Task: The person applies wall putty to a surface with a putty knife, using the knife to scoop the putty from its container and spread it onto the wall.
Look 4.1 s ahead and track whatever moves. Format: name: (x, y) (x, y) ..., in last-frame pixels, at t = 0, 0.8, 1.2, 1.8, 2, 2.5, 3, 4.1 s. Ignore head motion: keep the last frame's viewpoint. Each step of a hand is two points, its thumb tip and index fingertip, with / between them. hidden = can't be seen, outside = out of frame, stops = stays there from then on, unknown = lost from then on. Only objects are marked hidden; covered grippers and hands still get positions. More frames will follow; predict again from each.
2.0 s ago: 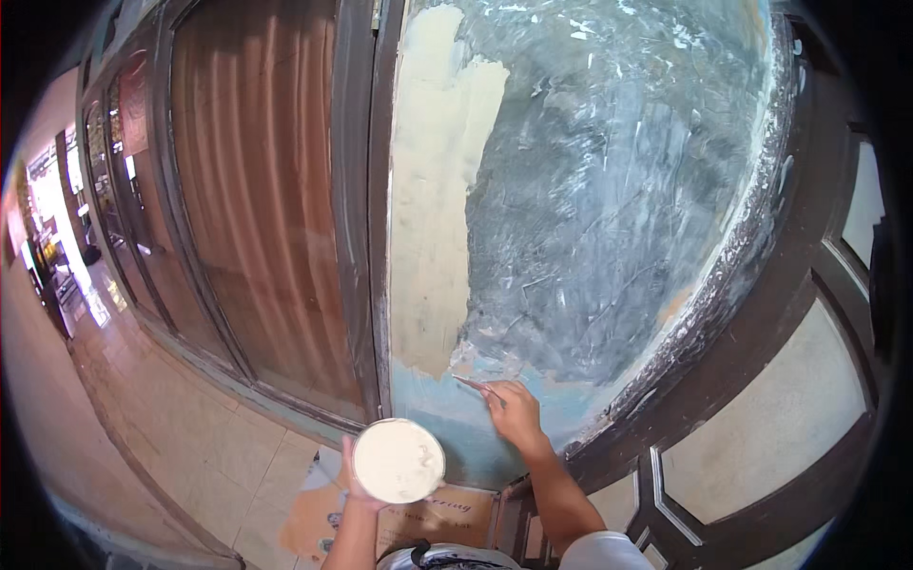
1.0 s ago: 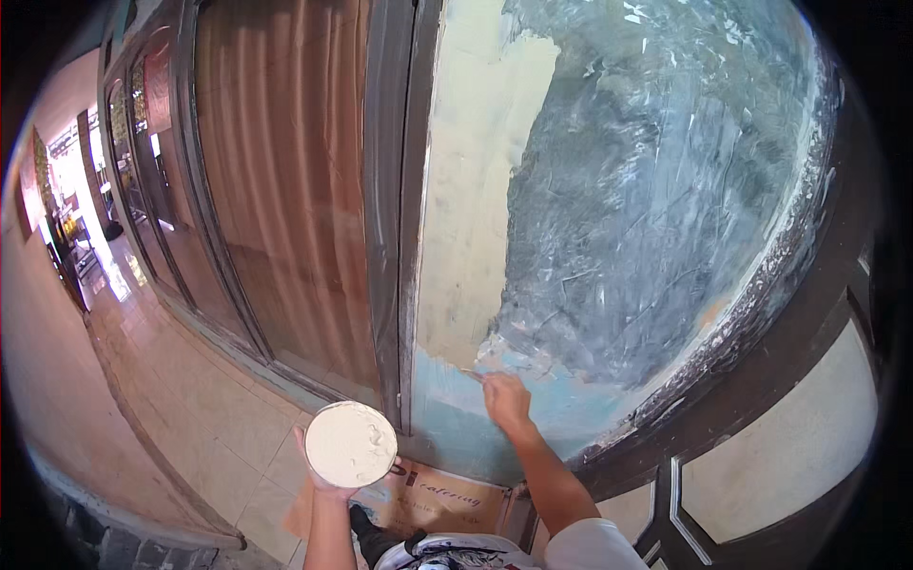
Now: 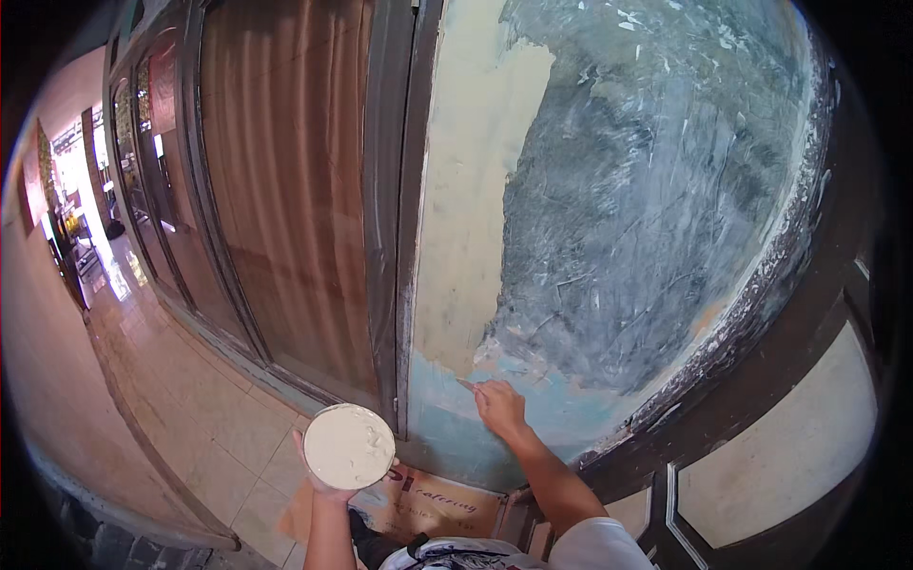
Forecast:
round tub of cream putty: (349, 446) (351, 445) (350, 447) (358, 443) (360, 437) (400, 401) (417, 398) (348, 430)
red plastic putty scraper: (468, 386) (479, 366) (478, 356) (470, 391) (488, 347) (498, 375) (505, 371) (491, 365)
left hand: (291, 432)/(342, 414) (291, 428)/(348, 410) (293, 432)/(346, 405) (299, 430)/(355, 404) (301, 420)/(368, 398) (329, 372)/(417, 356) (342, 365)/(433, 352) (284, 416)/(344, 385)
right hand: (481, 389)/(481, 387) (486, 381)/(485, 379) (487, 370)/(488, 368) (482, 391)/(485, 387) (498, 362)/(497, 356) (521, 417)/(509, 402) (528, 416)/(513, 401) (503, 365)/(505, 360)

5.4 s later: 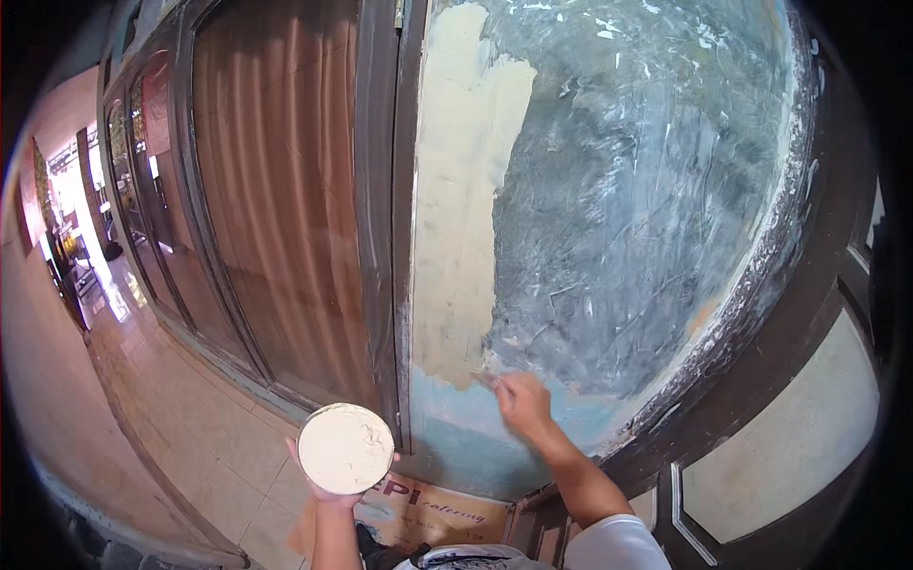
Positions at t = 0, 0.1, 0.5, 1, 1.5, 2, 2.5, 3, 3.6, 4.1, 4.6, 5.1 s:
round tub of cream putty: (345, 449) (349, 447) (349, 445) (346, 448) (352, 445) (346, 451) (350, 448) (361, 442) (396, 417) (416, 400) (422, 401) (367, 427)
red plastic putty scraper: (488, 380) (487, 386) (487, 374) (501, 344) (486, 386) (490, 362) (481, 370) (476, 396) (494, 372) (512, 379) (507, 387) (504, 358)
left hand: (287, 436)/(344, 411) (288, 435)/(346, 409) (290, 433)/(343, 405) (288, 437)/(344, 410) (291, 435)/(344, 408) (288, 437)/(346, 412) (287, 440)/(342, 407) (298, 432)/(358, 401) (326, 394)/(409, 374) (341, 375)/(422, 354) (349, 376)/(428, 357) (302, 412)/(375, 386)
right hand: (501, 379)/(501, 375) (498, 383)/(498, 381) (500, 375)/(499, 372) (506, 357)/(506, 354) (495, 382)/(495, 378) (491, 374)/(494, 372) (491, 375)/(492, 374) (484, 394)/(485, 392) (527, 402)/(510, 389) (536, 424)/(519, 408) (538, 424)/(520, 409) (518, 358)/(520, 352)

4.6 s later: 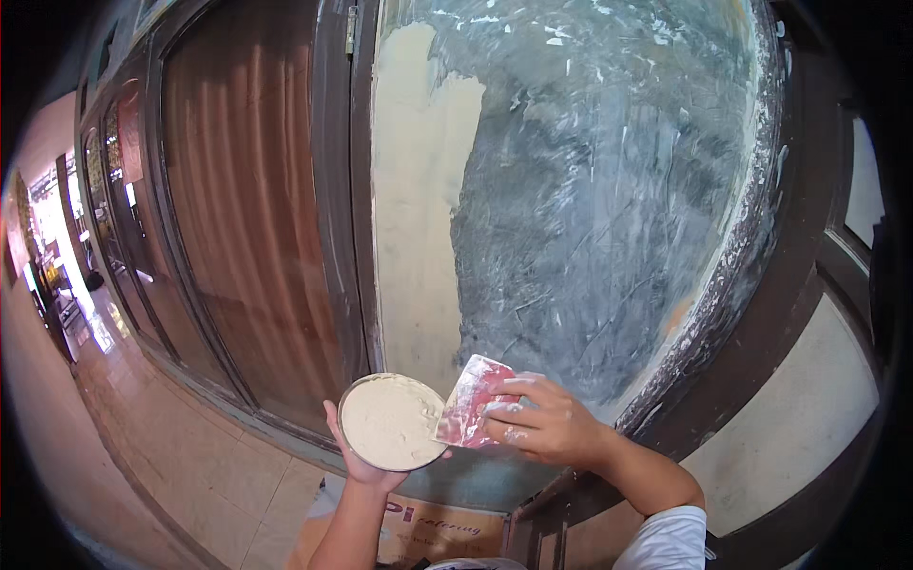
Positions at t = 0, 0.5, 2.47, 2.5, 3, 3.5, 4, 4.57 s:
round tub of cream putty: (394, 422) (345, 450) (336, 460) (337, 460) (342, 459) (341, 459) (334, 465) (323, 466)
red plastic putty scraper: (474, 403) (475, 373) (470, 342) (469, 345) (465, 397) (458, 384) (460, 345) (462, 357)
left hand: (321, 402)/(396, 378) (281, 439)/(349, 409) (276, 450)/(337, 421) (277, 450)/(338, 421) (276, 450)/(340, 419) (277, 452)/(341, 421) (270, 457)/(335, 425) (261, 461)/(312, 427)
right hand: (509, 438)/(488, 425) (489, 371)/(491, 366) (482, 344)/(482, 342) (480, 353)/(480, 350) (474, 391)/(472, 386) (466, 385)/(470, 386) (467, 355)/(471, 357) (473, 359)/(475, 355)

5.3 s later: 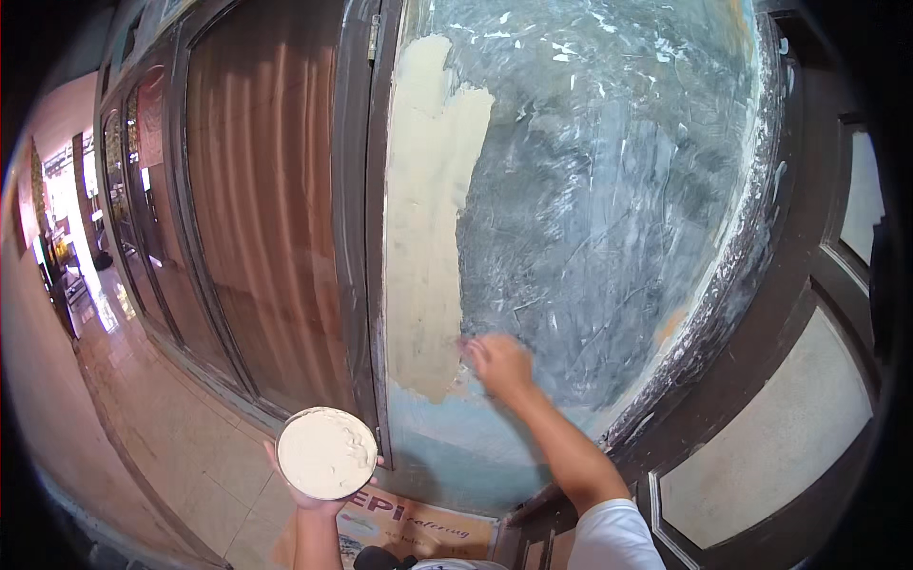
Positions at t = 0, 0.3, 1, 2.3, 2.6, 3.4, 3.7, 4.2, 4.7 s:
round tub of cream putty: (327, 453) (324, 448) (304, 425) (360, 392) (407, 391) (453, 384) (426, 378) (369, 361) (355, 352)
red plastic putty scraper: (468, 349) (451, 397) (482, 305) (460, 323) (506, 304) (496, 305) (483, 262) (489, 224) (486, 218)
left hand: (265, 439)/(327, 411) (261, 437)/(325, 409) (243, 409)/(310, 385) (272, 342)/(383, 332) (311, 339)/(431, 323) (371, 340)/(453, 328) (352, 339)/(434, 331) (298, 337)/(378, 313) (286, 329)/(365, 304)
right hand: (470, 353)/(475, 351) (453, 391)/(462, 392) (496, 312)/(499, 307) (484, 403)/(456, 376) (530, 367)/(510, 344) (519, 341)/(509, 324) (515, 274)/(504, 259) (484, 220)/(504, 195) (486, 210)/(504, 189)

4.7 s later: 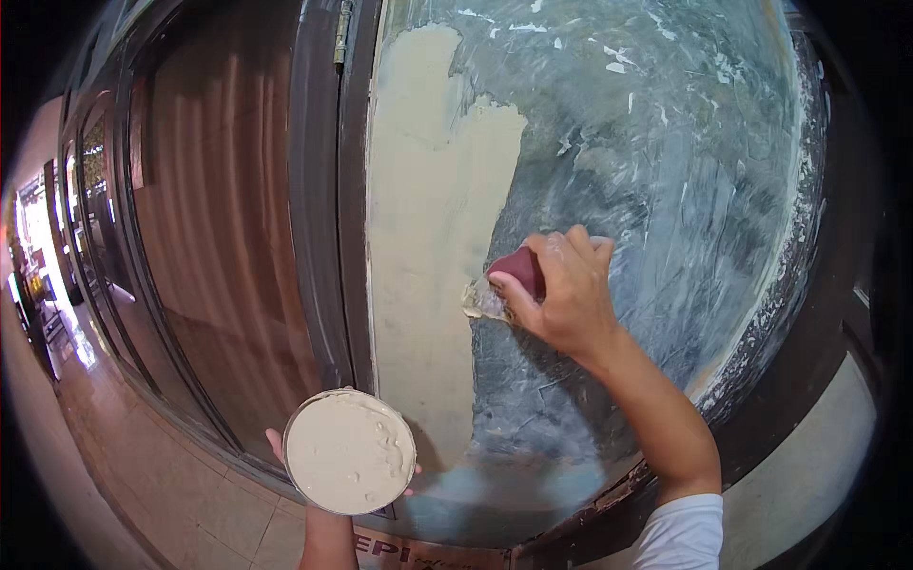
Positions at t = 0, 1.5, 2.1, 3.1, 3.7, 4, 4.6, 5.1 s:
round tub of cream putty: (349, 452) (311, 468) (311, 471) (337, 477) (325, 476) (323, 481) (334, 484) (332, 480)
red plastic putty scraper: (504, 285) (506, 285) (501, 282) (497, 275) (487, 281) (485, 293) (523, 255) (500, 254)
left hand: (262, 427)/(353, 394) (228, 448)/(309, 412) (225, 452)/(307, 415) (251, 449)/(343, 421) (236, 452)/(324, 415) (235, 456)/(319, 419) (247, 459)/(334, 426) (249, 458)/(343, 430)
right hand: (503, 274)/(526, 245) (505, 259)/(537, 228) (499, 252)/(529, 224) (494, 251)/(526, 226) (489, 233)/(525, 212) (486, 256)/(517, 236) (514, 237)/(546, 222) (500, 235)/(530, 215)

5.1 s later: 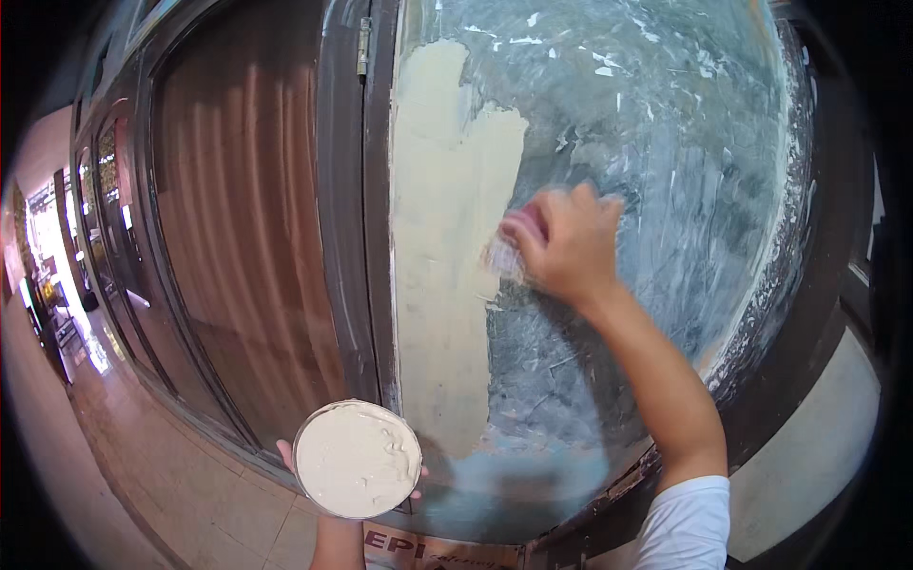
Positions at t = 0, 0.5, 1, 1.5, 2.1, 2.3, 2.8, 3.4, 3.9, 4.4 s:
round tub of cream putty: (357, 459) (374, 455) (373, 453) (373, 450) (390, 422) (393, 421) (403, 433) (413, 434) (404, 440) (375, 435)
red plastic putty scraper: (514, 244) (551, 182) (501, 280) (559, 194) (509, 371) (520, 377) (520, 379) (520, 375) (527, 324) (517, 311)
right hand: (513, 227)/(539, 209) (537, 164)/(568, 154) (493, 252)/(519, 237) (554, 170)/(580, 160) (544, 410)/(518, 389) (550, 429)/(522, 411) (541, 431)/(519, 420) (548, 416)/(529, 398) (541, 321)/(545, 297) (515, 314)/(534, 289)

